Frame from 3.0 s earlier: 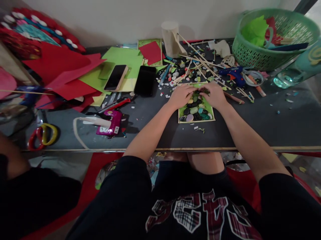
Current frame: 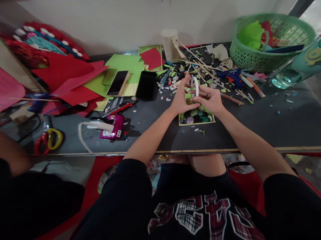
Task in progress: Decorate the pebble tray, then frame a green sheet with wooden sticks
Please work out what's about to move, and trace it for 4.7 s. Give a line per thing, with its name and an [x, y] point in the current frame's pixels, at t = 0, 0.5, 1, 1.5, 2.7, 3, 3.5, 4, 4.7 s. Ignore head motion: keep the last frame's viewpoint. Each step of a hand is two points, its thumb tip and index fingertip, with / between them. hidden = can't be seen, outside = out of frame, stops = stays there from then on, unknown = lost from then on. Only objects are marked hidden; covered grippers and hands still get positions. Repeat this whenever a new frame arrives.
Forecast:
white tape roll: [195, 87] [193, 85] [193, 85] [192, 90] [204, 96] [212, 80] [222, 85] stops
left hand: [198, 106]/[189, 75] [197, 102]/[186, 75] [191, 95]/[185, 74] [190, 90]/[194, 82] [198, 101]/[201, 97] [194, 95]/[195, 94] [194, 93]/[195, 94] [192, 90]/[194, 88] [190, 91]/[191, 90]
right hand: [193, 100]/[188, 86] [204, 82]/[197, 84] [203, 86]/[195, 89] [191, 98]/[191, 99] [199, 97]/[200, 102] [210, 84]/[208, 89] [196, 91]/[195, 90] [198, 91]/[199, 91] [198, 96]/[197, 77]

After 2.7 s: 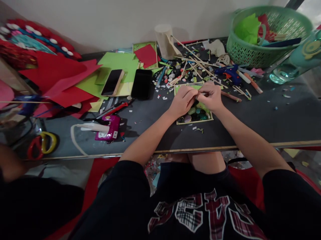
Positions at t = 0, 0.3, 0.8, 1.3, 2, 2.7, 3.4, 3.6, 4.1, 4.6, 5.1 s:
white tape roll: [202, 93] [209, 77] [219, 82] stops
left hand: [196, 98]/[198, 94] [191, 92]/[192, 92] [191, 91]/[193, 92] [189, 87]/[192, 86] [188, 89]/[189, 88] [188, 93]/[191, 91] [191, 93]/[194, 86] [192, 90]/[192, 85] [191, 88]/[189, 90] [189, 88]/[188, 90] [188, 88]/[185, 89]
right hand: [196, 95]/[197, 100] [208, 81]/[206, 86] [193, 88]/[193, 87] [195, 88]/[196, 89] [196, 93]/[194, 73] [196, 95]/[190, 80] [197, 94]/[193, 81] [195, 94]/[191, 84] [193, 92]/[191, 87] [192, 93]/[189, 79] [191, 97]/[183, 86]

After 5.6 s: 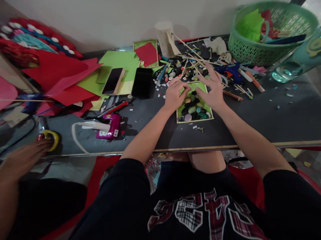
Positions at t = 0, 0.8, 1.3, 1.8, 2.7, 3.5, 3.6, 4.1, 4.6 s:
black pebble: hidden hidden hidden hidden [192, 93] [194, 83] stops
left hand: [192, 89]/[188, 90] [196, 93]/[196, 82] [196, 94]/[198, 89] [191, 89]/[192, 85] [194, 92]/[197, 92] [194, 80]/[196, 87] [193, 79]/[196, 89] [196, 84]/[198, 89] [194, 82]/[195, 85]
right hand: [192, 88]/[191, 77] [195, 84]/[194, 81] [193, 89]/[195, 85] [199, 83]/[198, 79] [203, 81]/[202, 76] [199, 84]/[200, 72] [197, 87]/[199, 72] [198, 86]/[197, 73] [196, 86]/[193, 83]

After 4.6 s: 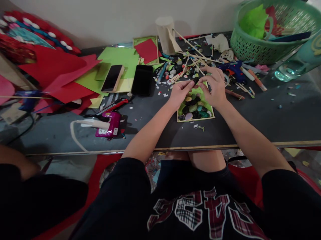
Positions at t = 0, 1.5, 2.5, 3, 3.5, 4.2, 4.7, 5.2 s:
left hand: [196, 80]/[197, 83] [198, 87]/[200, 84] [195, 88]/[194, 86] stops
right hand: [198, 84]/[194, 81] [205, 78]/[205, 77] [196, 88]/[194, 82] [195, 90]/[192, 85] stops

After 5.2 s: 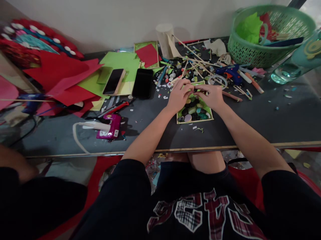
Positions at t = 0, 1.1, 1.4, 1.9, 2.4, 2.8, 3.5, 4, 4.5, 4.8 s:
right hand: [194, 93]/[191, 89] [194, 92]/[193, 86] [193, 93]/[194, 87] [193, 92]/[193, 87] [195, 89]/[194, 89] [198, 91]/[197, 89] [198, 93]/[195, 92] [198, 94]/[197, 93] [198, 94]/[197, 95] [202, 87]/[200, 87]

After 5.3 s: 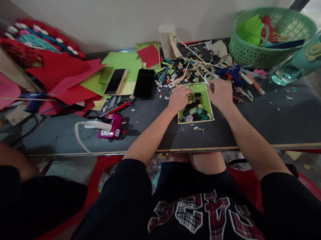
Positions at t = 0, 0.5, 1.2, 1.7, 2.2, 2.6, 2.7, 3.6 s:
white tape roll: [212, 79] [197, 83] [200, 93] [203, 89] [206, 86] [208, 83] [220, 78] [226, 86]
left hand: [187, 91]/[192, 95] [190, 91]/[199, 80] [198, 93]/[196, 93] [198, 96]/[199, 95] [195, 98]/[198, 96] [192, 93]/[194, 91] [188, 86]/[191, 85] [194, 90]/[195, 90]
right hand: [207, 85]/[206, 85] [195, 88]/[195, 90] [198, 93]/[198, 96] [200, 96]/[208, 98] [196, 91]/[199, 100] [210, 79]/[207, 87] [209, 82]/[211, 89] [198, 87]/[199, 88]

